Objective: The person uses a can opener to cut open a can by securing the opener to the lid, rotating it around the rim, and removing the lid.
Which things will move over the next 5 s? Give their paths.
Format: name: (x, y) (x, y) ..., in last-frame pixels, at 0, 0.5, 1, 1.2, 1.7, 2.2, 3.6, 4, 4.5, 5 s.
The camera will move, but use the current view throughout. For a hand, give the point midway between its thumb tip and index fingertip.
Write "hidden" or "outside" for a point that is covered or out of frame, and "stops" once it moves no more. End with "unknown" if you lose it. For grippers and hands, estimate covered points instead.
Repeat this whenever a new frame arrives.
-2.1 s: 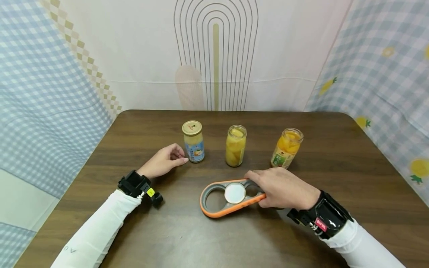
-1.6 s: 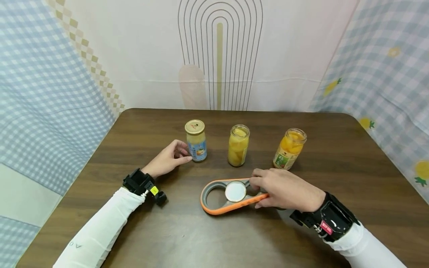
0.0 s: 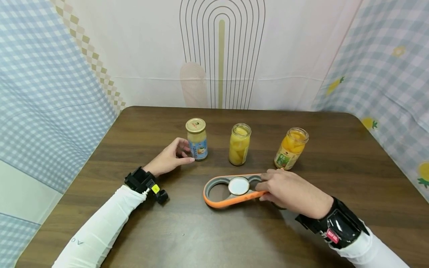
orange and gray jar opener: (238, 199) (239, 199) (239, 200) (239, 201) (239, 203) (238, 202) (223, 179) (223, 177) (222, 206) (223, 210)
jar lid with white inside: (239, 186) (239, 185) (241, 186) (241, 186) (239, 187) (237, 198) stops
left hand: (193, 151) (193, 151) (193, 151) (193, 151) (193, 151) (193, 151) (201, 140) (204, 139) (205, 138) (205, 143)
right hand: (262, 198) (261, 200) (262, 203) (263, 203) (261, 203) (260, 203) (245, 181) (242, 179) (238, 192) (240, 196)

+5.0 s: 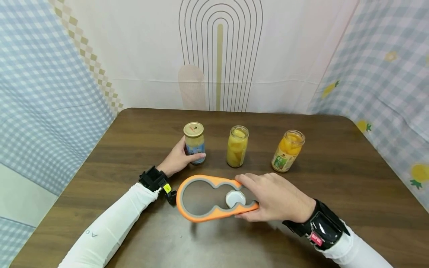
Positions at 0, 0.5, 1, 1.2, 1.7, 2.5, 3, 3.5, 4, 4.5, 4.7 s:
orange and gray jar opener: (221, 211) (221, 211) (222, 212) (222, 211) (220, 208) (214, 194) (209, 183) (205, 176) (207, 171) stops
glass jar with blue label: (195, 147) (195, 151) (194, 154) (195, 156) (197, 159) (201, 167) (204, 168) (208, 169) (209, 178) stops
gold jar lid with white inside: (193, 130) (193, 134) (193, 137) (193, 139) (195, 142) (199, 147) (204, 151) (206, 156) (208, 158) stops
left hand: (203, 144) (203, 150) (203, 154) (204, 156) (206, 161) (211, 174) (217, 174) (221, 177) stops
right hand: (238, 197) (240, 198) (240, 199) (240, 198) (238, 195) (233, 184) (226, 176) (223, 171) (223, 166) (220, 163) (219, 162)

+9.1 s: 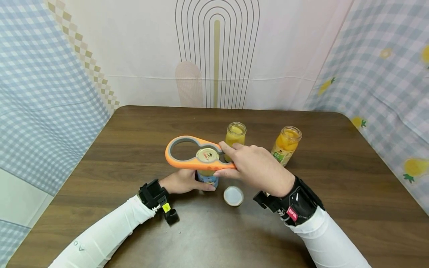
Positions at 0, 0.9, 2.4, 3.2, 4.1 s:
orange and gray jar opener: (206, 166) (206, 168) (205, 171) (205, 176) (205, 182)
glass jar with blue label: (208, 176) (208, 178) (207, 182) (208, 186) (207, 190)
gold jar lid with white inside: (207, 155) (206, 156) (206, 159) (205, 162) (205, 167)
left hand: (219, 174) (221, 174) (218, 174) (219, 183) (217, 190)
right hand: (219, 160) (219, 158) (225, 153) (221, 155) (218, 155)

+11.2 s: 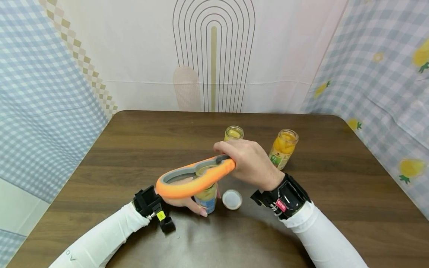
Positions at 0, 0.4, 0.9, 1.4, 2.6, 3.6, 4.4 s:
orange and gray jar opener: (206, 179) (204, 161) (206, 151) (207, 140) (209, 164) (219, 175) (219, 195)
glass jar with blue label: (206, 197) (206, 194) (205, 195) (205, 194) (204, 193) (202, 188) hidden
gold jar lid with white inside: (206, 170) (209, 166) (212, 163) (214, 158) (220, 151) (228, 158) (226, 175)
right hand: (220, 155) (221, 154) (228, 154) (228, 155) (233, 156) (239, 159) (238, 174)

